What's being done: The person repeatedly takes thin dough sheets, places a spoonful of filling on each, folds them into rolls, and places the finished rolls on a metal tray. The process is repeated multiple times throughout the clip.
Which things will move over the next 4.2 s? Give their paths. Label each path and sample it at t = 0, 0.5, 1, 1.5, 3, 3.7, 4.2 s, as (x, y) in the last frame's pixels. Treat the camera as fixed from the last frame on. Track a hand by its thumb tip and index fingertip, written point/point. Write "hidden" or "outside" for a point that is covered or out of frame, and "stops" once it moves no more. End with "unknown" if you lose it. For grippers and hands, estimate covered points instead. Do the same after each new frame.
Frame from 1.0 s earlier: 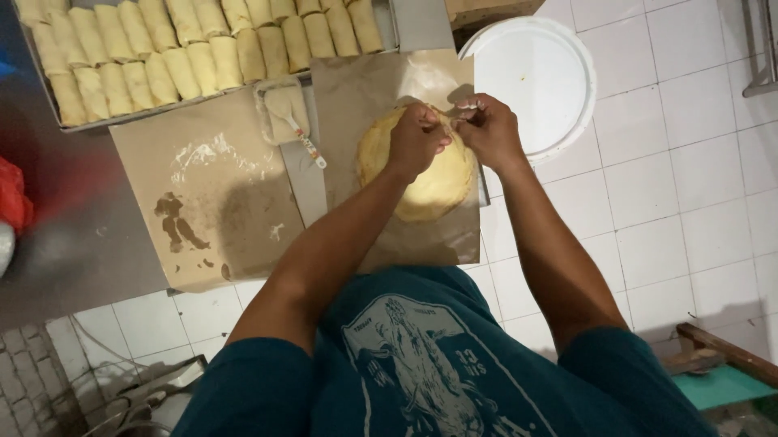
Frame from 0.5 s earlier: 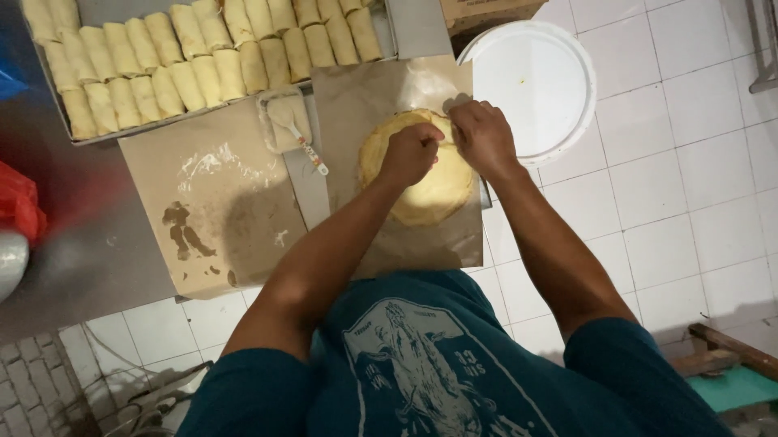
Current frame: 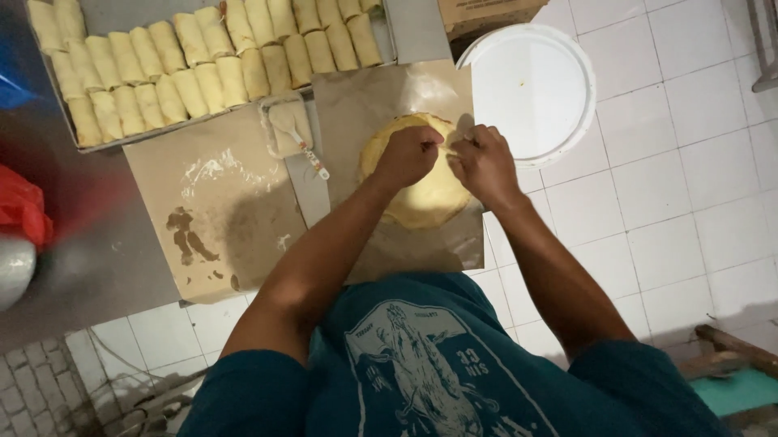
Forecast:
left hand: (435, 147)/(442, 141) (420, 133)/(421, 132) (425, 133)/(424, 131) (418, 147)/(419, 143) (409, 128)/(408, 130) (402, 131)/(403, 126) (394, 143)/(399, 125)
right hand: (453, 158)/(454, 147) (452, 160)/(452, 155) (444, 154)/(445, 141) (438, 163)/(437, 151) (446, 150)/(441, 131) (436, 146)/(438, 124) (410, 139)/(407, 128)

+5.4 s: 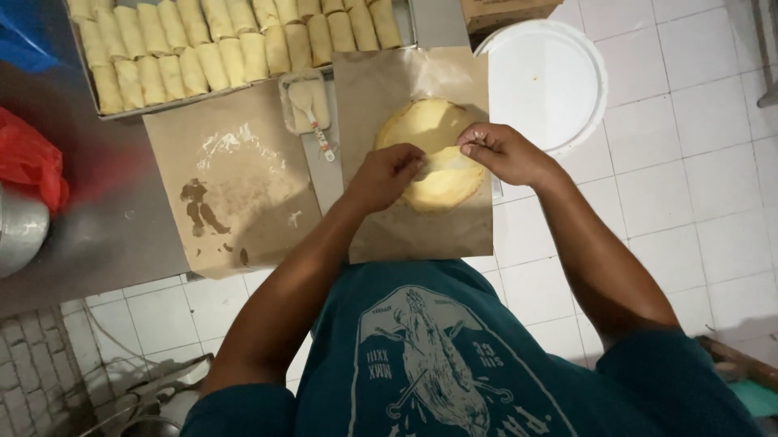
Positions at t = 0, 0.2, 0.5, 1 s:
thin round yellow dough sheet: (438, 174) (444, 182) (456, 201) (403, 251)
left hand: (418, 162)/(423, 154) (419, 179)/(432, 157) (427, 205)/(443, 175) (370, 237)/(392, 200)
right hand: (464, 148)/(456, 147) (468, 173)/(457, 162) (482, 197)/(471, 187) (437, 226)/(425, 220)

